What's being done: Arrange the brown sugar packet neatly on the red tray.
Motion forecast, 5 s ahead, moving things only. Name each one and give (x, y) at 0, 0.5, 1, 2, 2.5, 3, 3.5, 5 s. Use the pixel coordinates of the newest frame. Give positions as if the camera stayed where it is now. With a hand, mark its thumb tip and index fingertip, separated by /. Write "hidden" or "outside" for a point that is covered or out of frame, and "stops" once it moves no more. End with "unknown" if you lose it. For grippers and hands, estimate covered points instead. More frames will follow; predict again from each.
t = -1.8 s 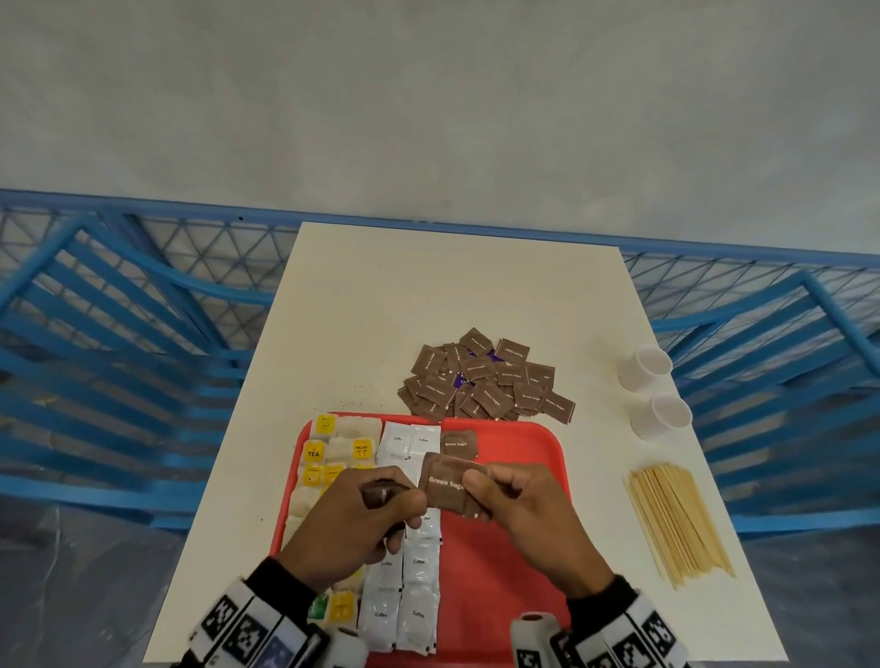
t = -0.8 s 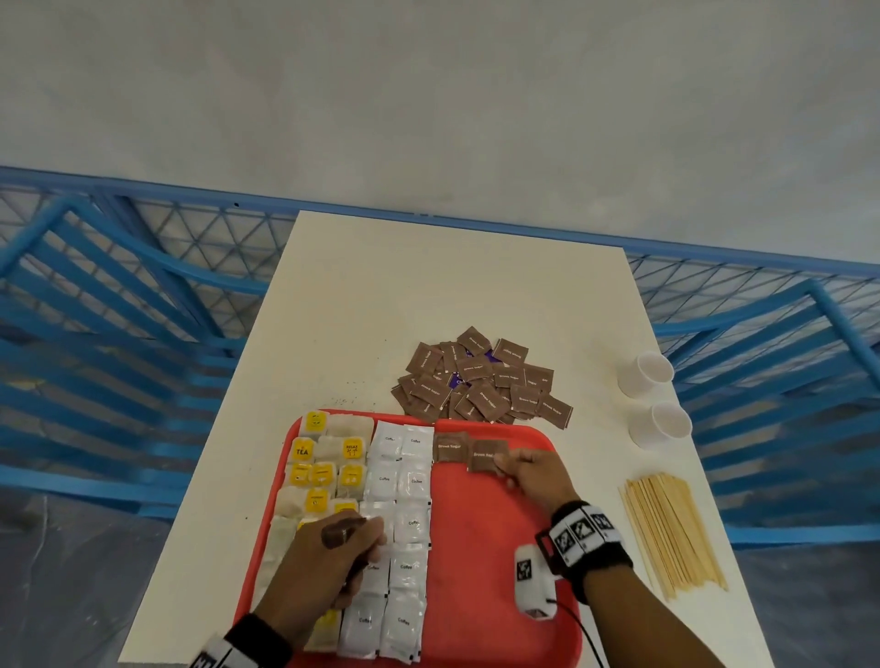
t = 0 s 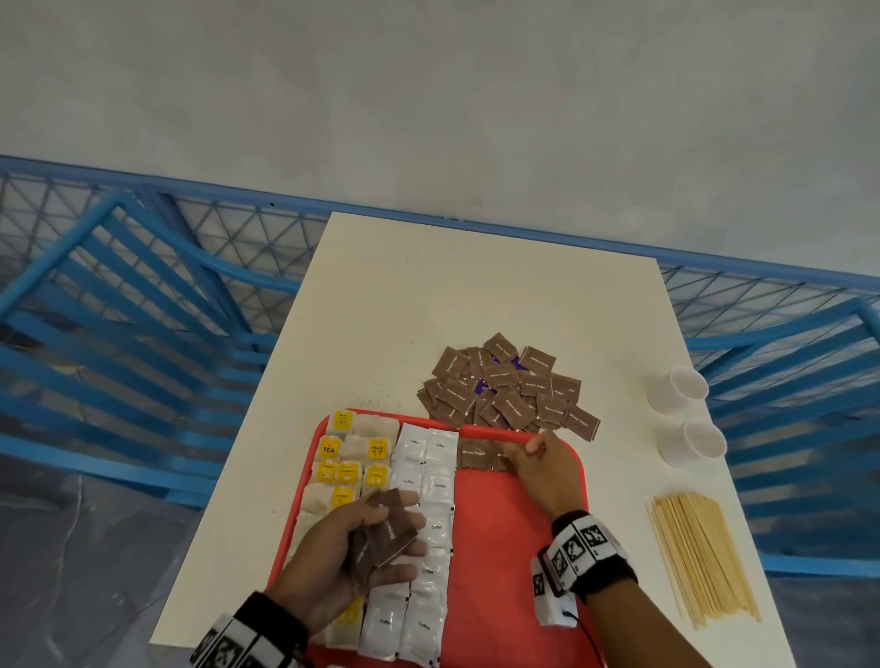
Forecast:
brown sugar packet: (389, 528) (466, 517) (459, 549) (462, 525) (488, 493) (474, 488) stops
brown sugar packet: hidden hidden hidden hidden hidden hidden (384, 531) (462, 522)
stack of brown sugar packets: (375, 539) (419, 515) (410, 510) (404, 520) (365, 537) (353, 542) (378, 534) (401, 502)
left hand: (389, 508)/(421, 505) (461, 501)/(461, 520) (458, 508)/(443, 528) (444, 511)/(445, 534) (403, 534)/(394, 557) (388, 538)/(388, 557) (392, 507)/(419, 496) (448, 500)/(430, 523)
right hand: (510, 447)/(528, 457) (474, 537)/(487, 571) (480, 530)/(489, 570) (465, 541)/(470, 558) (505, 494)/(498, 509) (479, 496)/(503, 495) (475, 493)/(497, 492) (484, 526)/(483, 547)

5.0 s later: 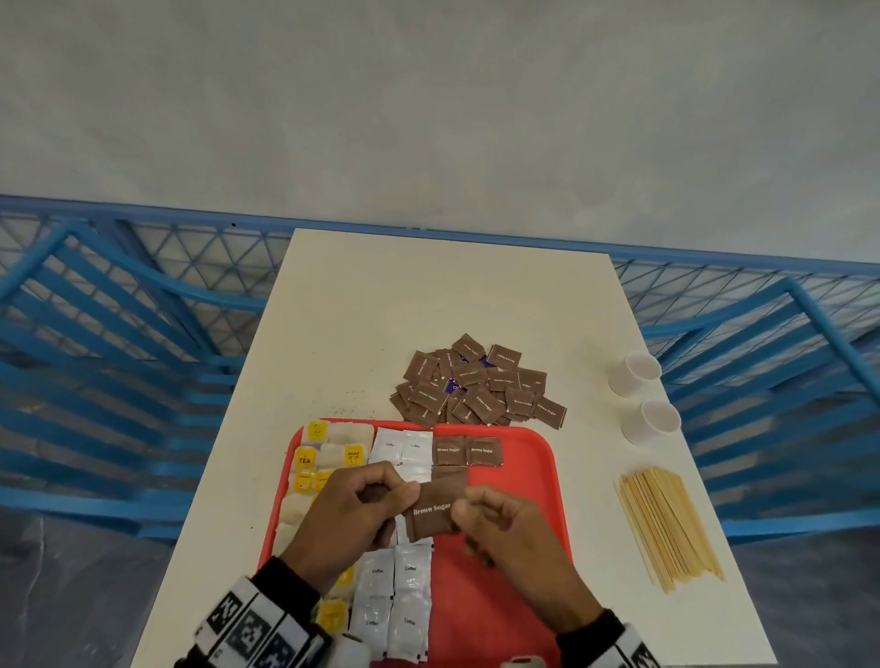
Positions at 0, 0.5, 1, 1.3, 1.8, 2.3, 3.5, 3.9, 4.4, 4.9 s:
brown sugar packet: (435, 508) (458, 497) (482, 493) (487, 481) (485, 481) hidden (486, 481) stops
brown sugar packet: hidden hidden hidden hidden (361, 560) (429, 512) (418, 516) (426, 508) (465, 532) (452, 520)
stack of brown sugar packets: (374, 494) (392, 519) hidden hidden hidden hidden hidden hidden hidden hidden
left hand: (419, 488)/(404, 513) (441, 521)/(429, 546) (408, 532)/(402, 565) (376, 557)/(370, 591) (361, 580)/(385, 535) (423, 503)/(431, 474) (413, 492)/(414, 502) (408, 499)/(410, 511) (396, 558)/(388, 576) (386, 568)/(378, 583)
right hand: (454, 508)/(455, 529) (470, 514)/(464, 521) (491, 495)/(494, 509) (497, 478)/(504, 496) (492, 482)/(516, 496) (434, 497)/(437, 523) (420, 532)/(451, 562) (453, 510)/(472, 537) (477, 532)/(480, 545) (462, 519)/(472, 538)

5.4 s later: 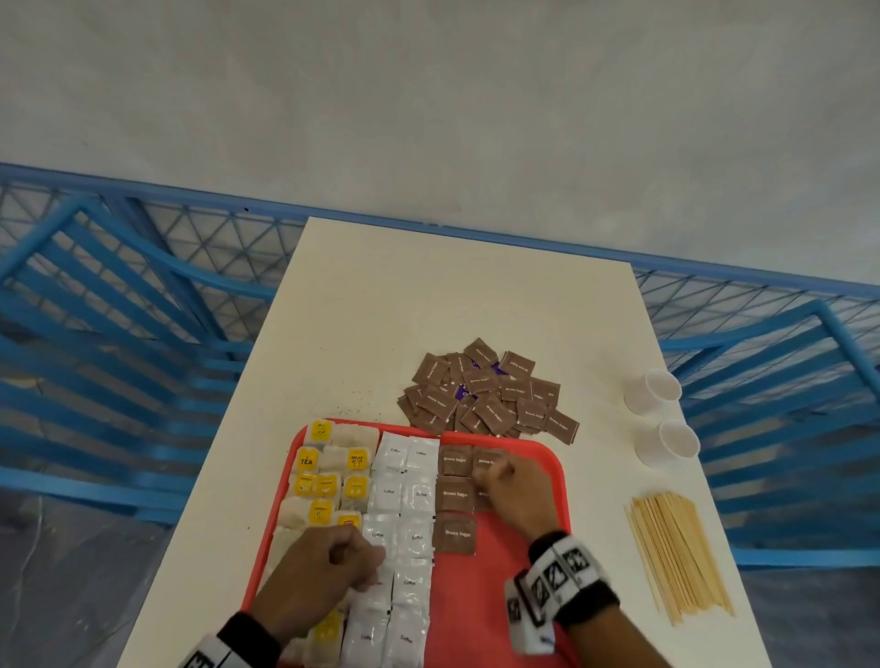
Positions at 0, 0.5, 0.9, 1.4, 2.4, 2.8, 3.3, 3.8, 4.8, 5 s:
brown sugar packet: hidden hidden hidden hidden hidden hidden (459, 585) (492, 544) (494, 527) (494, 526)
brown sugar packet: hidden hidden hidden hidden hidden hidden (413, 542) (405, 543) (399, 563) (399, 561)
handful of brown sugar packets: hidden hidden hidden hidden (423, 431) (408, 540) (386, 573) (386, 571) (373, 591) (373, 589)
left hand: (384, 552)/(370, 575) (419, 408)/(404, 414) (443, 415)/(456, 395) (435, 409)/(446, 383) (440, 402)/(453, 416) (440, 542)/(436, 529) (428, 567)/(433, 528) (421, 562)/(422, 555) (400, 580)/(406, 576) (399, 577)/(404, 571)
right hand: (482, 471)/(489, 489) (480, 421)/(487, 386) (490, 415)/(505, 403) (472, 428)/(469, 409) (508, 389)/(496, 392) (441, 527)/(431, 530) (459, 605)/(466, 595) (505, 547)/(505, 549) (455, 561)/(481, 554) (453, 555)/(483, 554)

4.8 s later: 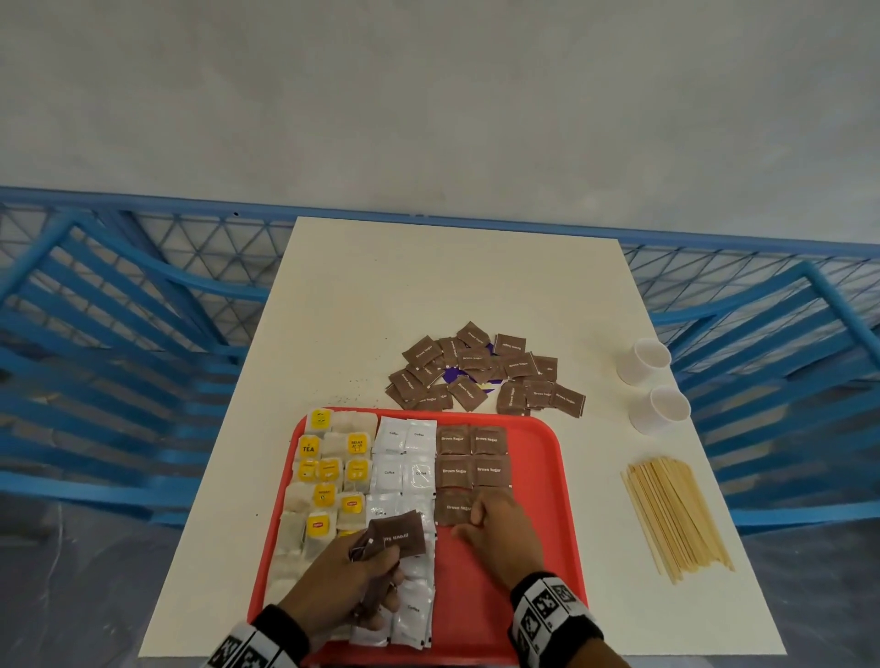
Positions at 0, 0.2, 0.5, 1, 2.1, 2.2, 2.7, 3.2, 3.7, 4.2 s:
brown sugar packet: (399, 534) (398, 532) (404, 523) (459, 512) (461, 440) (466, 445) (468, 552) (456, 545) stops
brown sugar packet: hidden hidden hidden hidden hidden hidden hidden hidden (410, 503) (437, 492)
handful of brown sugar packets: (375, 562) (375, 560) (379, 554) (401, 497) (404, 444) (410, 451) (340, 518) (345, 528) (388, 506) (404, 497)
left hand: (401, 550)/(407, 546) (399, 547)/(405, 542) (408, 538)/(413, 540) (440, 495)/(435, 511) (446, 438)/(437, 449) (455, 446)/(447, 463) (377, 513)/(372, 538) (386, 525)/(379, 541) (405, 478)/(426, 469) (444, 507)/(435, 521)
right hand: (456, 534)/(480, 524) (454, 528)/(482, 524) (465, 504)/(486, 518) (467, 506)/(472, 509) (479, 450)/(479, 452) (479, 454)/(480, 457) (474, 552)/(487, 568) (464, 538)/(485, 549) (440, 486)/(459, 497) (456, 476)/(456, 503)

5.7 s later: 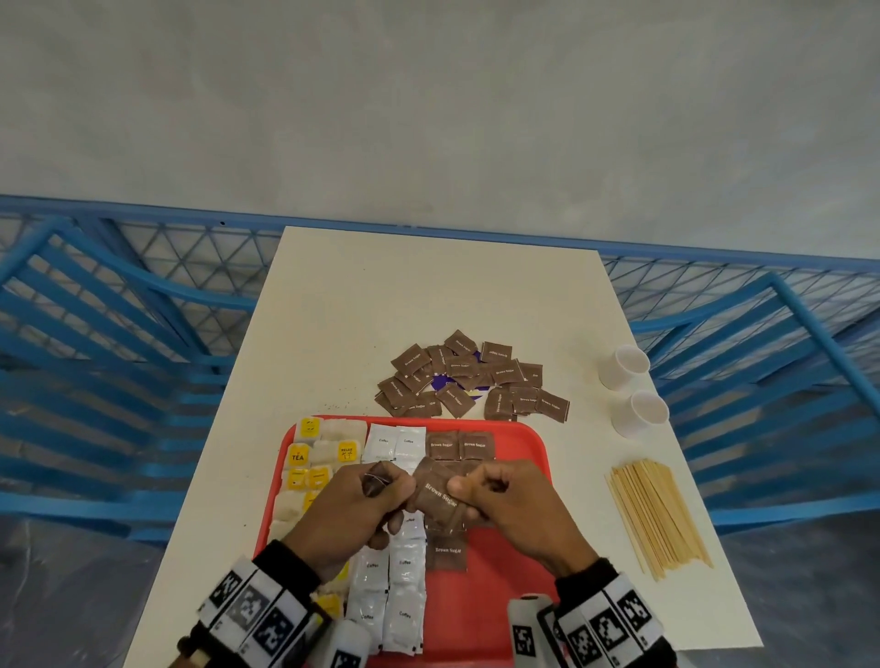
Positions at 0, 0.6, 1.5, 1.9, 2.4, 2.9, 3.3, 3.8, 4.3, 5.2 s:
brown sugar packet: (436, 493) (448, 475) (486, 550) stops
brown sugar packet: hidden hidden hidden hidden (417, 472) (427, 455) (438, 465) (450, 462) (457, 505) (448, 594)
handful of brown sugar packets: (377, 483) (387, 462) hidden hidden (403, 470) (372, 454) (380, 455) (390, 478) (398, 488) (359, 548)
left hand: (412, 480)/(409, 501) (428, 447)/(423, 466) (455, 561)/(454, 543) (443, 548)/(459, 533) (418, 438)/(444, 436) (414, 446)/(411, 458) (423, 444)/(418, 460) (434, 468)/(428, 491) (437, 473)/(429, 497) (377, 533)/(391, 529)
right hand: (448, 481)/(458, 503) (444, 484)/(468, 505) (496, 556)/(510, 560) (494, 543)/(515, 548) (463, 465)/(466, 486) (443, 450)/(450, 485) (463, 438)/(457, 466) (469, 447)/(458, 476) (474, 479)/(473, 498) (452, 591)/(470, 606)

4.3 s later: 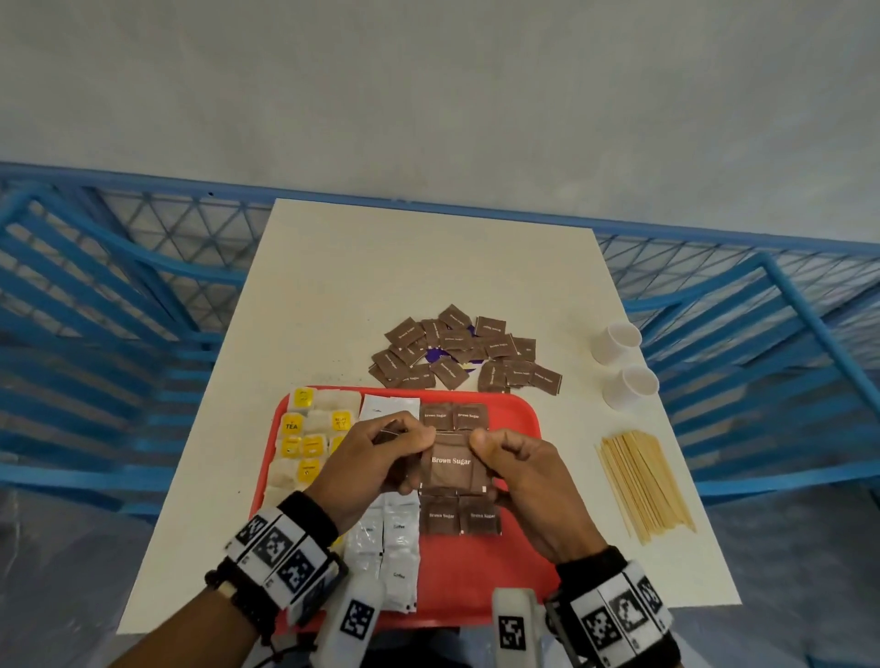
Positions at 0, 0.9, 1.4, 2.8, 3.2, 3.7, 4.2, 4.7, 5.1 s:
brown sugar packet: (452, 463) (441, 556) stops
brown sugar packet: hidden hidden (368, 501) (465, 464) (477, 450) (506, 519) (484, 556) stops
handful of brown sugar packets: (395, 448) (354, 511) (363, 505) (416, 445) (419, 447) (427, 459) (434, 470) (442, 481) (449, 443)
left hand: (433, 433)/(425, 456) (373, 496)/(386, 492) (369, 457)/(402, 477) (456, 457)/(441, 465) (462, 446)/(444, 465) (443, 501)/(448, 511) (448, 556)/(451, 539) (449, 433)/(469, 435) (444, 424)/(440, 433)
right hand: (469, 439)/(468, 458) (446, 555)/(463, 568) (452, 516)/(480, 540) (464, 443)/(460, 452) (487, 422)/(471, 437) (511, 519)/(519, 532) (499, 563)/(510, 571) (447, 473)/(459, 503) (461, 423)/(454, 446)

